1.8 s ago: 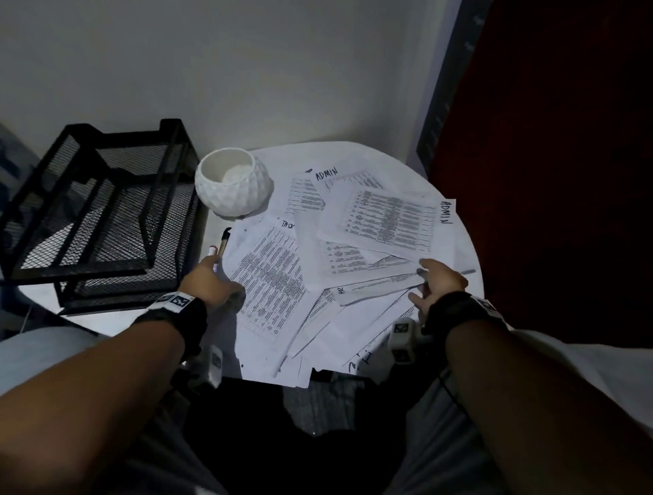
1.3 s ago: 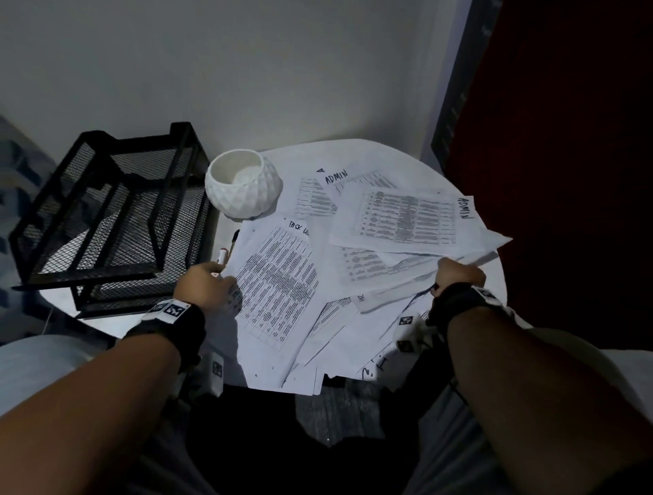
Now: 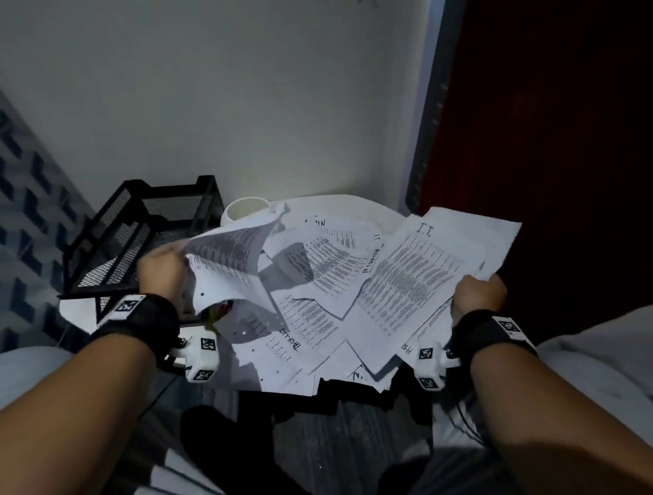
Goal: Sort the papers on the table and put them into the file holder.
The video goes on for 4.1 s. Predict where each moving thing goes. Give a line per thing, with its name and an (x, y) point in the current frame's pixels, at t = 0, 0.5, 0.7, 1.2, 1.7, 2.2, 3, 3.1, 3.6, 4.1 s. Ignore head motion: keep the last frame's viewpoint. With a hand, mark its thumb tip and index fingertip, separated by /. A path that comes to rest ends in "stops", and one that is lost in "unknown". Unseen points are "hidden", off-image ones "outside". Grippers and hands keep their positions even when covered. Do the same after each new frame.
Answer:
paper stack headed TASK LIST: (231, 265) (266, 216) (297, 271) (294, 291) (235, 248) (244, 260) (265, 268) (269, 268) (298, 281) (289, 248)
bunch of papers headed IT and HR: (413, 286) (388, 267) (382, 286) hidden hidden hidden hidden hidden hidden hidden
printed sheet headed ADMIN: (332, 265) (332, 265) (332, 265) (332, 265) (332, 265) (338, 267) (378, 283) (370, 263) hidden hidden
left hand: (193, 261)/(200, 244) (220, 244)/(231, 244) (249, 269)/(257, 270) (256, 287)/(261, 281) (210, 255)/(208, 254) (218, 262)/(217, 265) (234, 268)/(232, 273) (235, 265)/(231, 273) (253, 273)/(257, 269) (244, 259)/(246, 243)
right hand: (467, 281)/(469, 274) (425, 257)/(424, 242) (391, 260)/(387, 247) (327, 275)/(323, 265) (357, 295)/(361, 302) (379, 287)/(380, 290) (431, 268)/(425, 267) (411, 247)/(403, 250) (345, 233)/(333, 235) (333, 252)/(333, 236)

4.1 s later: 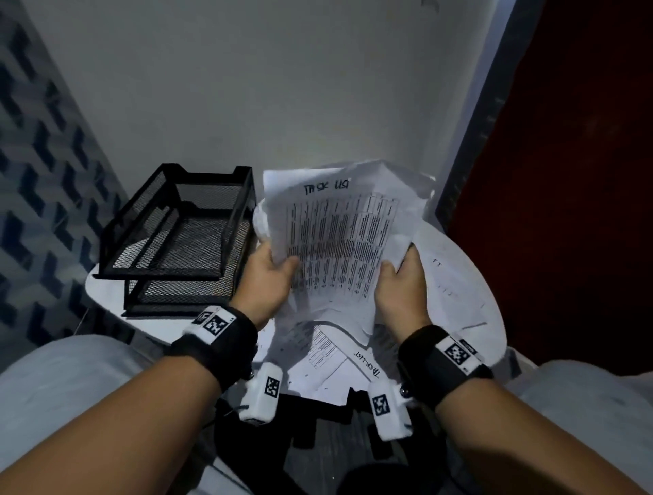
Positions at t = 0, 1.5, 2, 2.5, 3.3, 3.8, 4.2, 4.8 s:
paper stack headed TASK LIST: (339, 251) (182, 217) (198, 219) (192, 217) stops
printed papers headed ADMIN: (386, 261) (386, 261) (386, 261) (386, 261) (391, 276) (360, 291) (350, 301) (313, 271)
left hand: (294, 258)/(297, 241) (128, 200)/(139, 192) (144, 203)/(145, 185) (190, 148)/(192, 143) (302, 305)/(295, 295) (329, 293)/(324, 303) (321, 311)/(318, 306) (287, 279)/(285, 280)

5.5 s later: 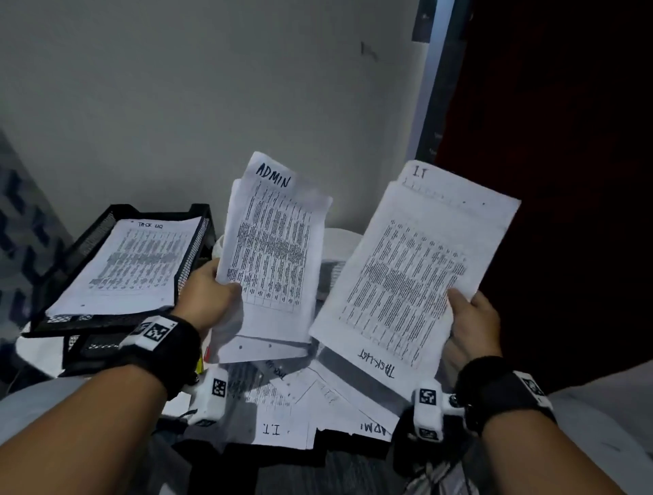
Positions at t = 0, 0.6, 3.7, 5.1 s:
printed papers headed ADMIN: (273, 250) (301, 239) hidden hidden
paper stack headed TASK-LIST and I.T: (402, 288) (318, 323) (145, 257) (145, 257)
printed papers headed TASK LIST: hidden hidden (286, 337) (299, 345)
printed papers headed I.T: hidden hidden (364, 316) (390, 317)
left hand: (239, 285)/(237, 278) (278, 294)/(287, 294) unknown
right hand: (447, 293)/(443, 284) (359, 322)/(363, 310) unknown

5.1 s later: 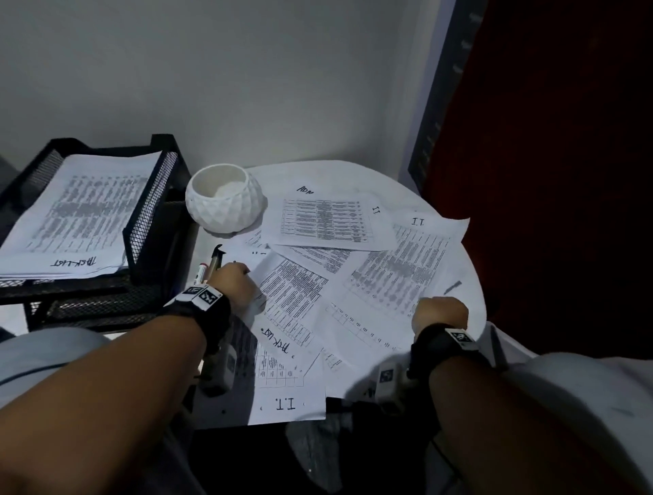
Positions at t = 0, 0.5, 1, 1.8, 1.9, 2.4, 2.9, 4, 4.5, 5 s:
printed papers headed TASK LIST: (291, 301) (256, 279) (212, 201) (264, 238) (266, 237) (272, 229) (249, 223) hidden hidden hidden
printed papers headed I.T: (396, 270) (430, 274) (355, 266) (233, 152) (231, 147) (231, 132) (185, 102) hidden hidden hidden
paper stack headed HR: hidden hidden hidden (362, 264) (360, 264) (409, 234) (397, 256) (301, 244) (294, 258) (297, 257)
left hand: (246, 282)/(246, 284) (189, 273)/(189, 268) (115, 235)/(113, 233) (199, 248)/(213, 233) (201, 246)/(213, 231) (206, 241)/(219, 224) (166, 243)/(180, 226) (238, 239)/(241, 226) (241, 257)/(229, 224) (241, 275)/(246, 249)
right hand: (426, 300)/(419, 297) (468, 309)/(472, 298) (412, 305)/(402, 283) (404, 271)/(413, 281) (398, 283)/(403, 291) (481, 222)/(475, 213) (488, 180)/(479, 174) (364, 238)/(385, 205) (337, 272)/(343, 242) (340, 284)/(336, 251)

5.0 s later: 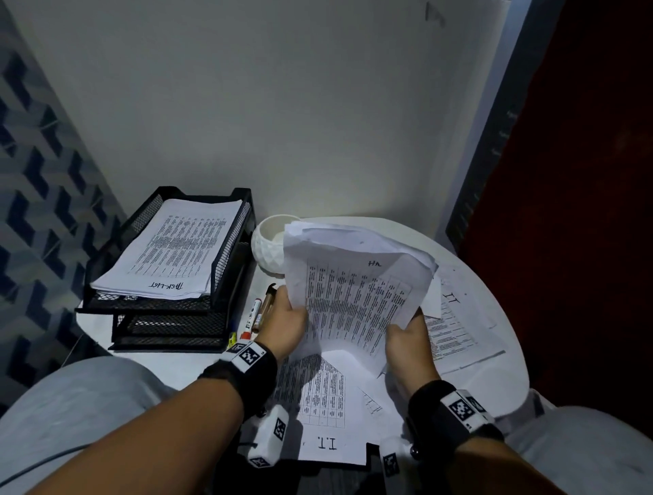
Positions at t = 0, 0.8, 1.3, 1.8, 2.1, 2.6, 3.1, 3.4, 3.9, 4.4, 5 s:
paper stack headed HR: (352, 301) (339, 263) hidden hidden hidden hidden (171, 248) stops
printed table sheet headed I.T.: (321, 398) (321, 398) (321, 398) (321, 398) (321, 398) (321, 398) (321, 398) (321, 398) (321, 398) (327, 352) (306, 342)
paper stack headed IT: hidden hidden (413, 334) (413, 334) (413, 334) (413, 334) (413, 334) (413, 334) (413, 334) (430, 339) (506, 313)
left hand: (305, 311)/(309, 289) (275, 289)/(282, 286) unknown
right hand: (389, 330)/(387, 300) (386, 337)/(380, 321) unknown

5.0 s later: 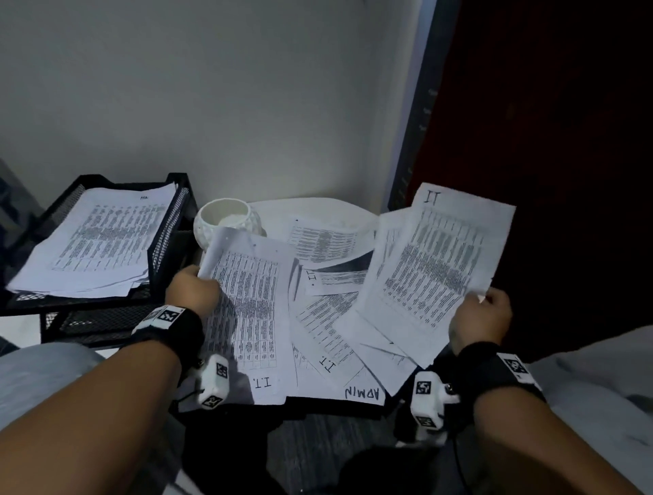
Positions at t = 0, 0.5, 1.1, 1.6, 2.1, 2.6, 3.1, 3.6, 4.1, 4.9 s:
printed table sheet headed I.T.: (248, 311) (237, 312) (266, 268) (265, 275) (248, 207) hidden hidden hidden hidden hidden
paper stack headed IT: (434, 270) (415, 261) (332, 262) (330, 284) (350, 190) (309, 269) (307, 276) (305, 280) (284, 291) (158, 316)
left hand: (211, 284)/(212, 284) (204, 279)/(209, 275) (252, 246)/(267, 245) (229, 242)/(273, 259) (260, 247)/(261, 235) (264, 237)/(255, 228) (253, 261)/(258, 230) (257, 304)/(260, 288) (217, 319)/(224, 310) (76, 331)/(76, 334)
right hand: (470, 295)/(470, 284) (431, 301)/(428, 284) (363, 289)/(359, 278) (363, 307)/(358, 304) (375, 238)/(385, 219) (363, 263)/(358, 238) (350, 282)/(346, 257) (337, 319)/(333, 314) (312, 328)/(307, 306) (340, 341)/(347, 323)

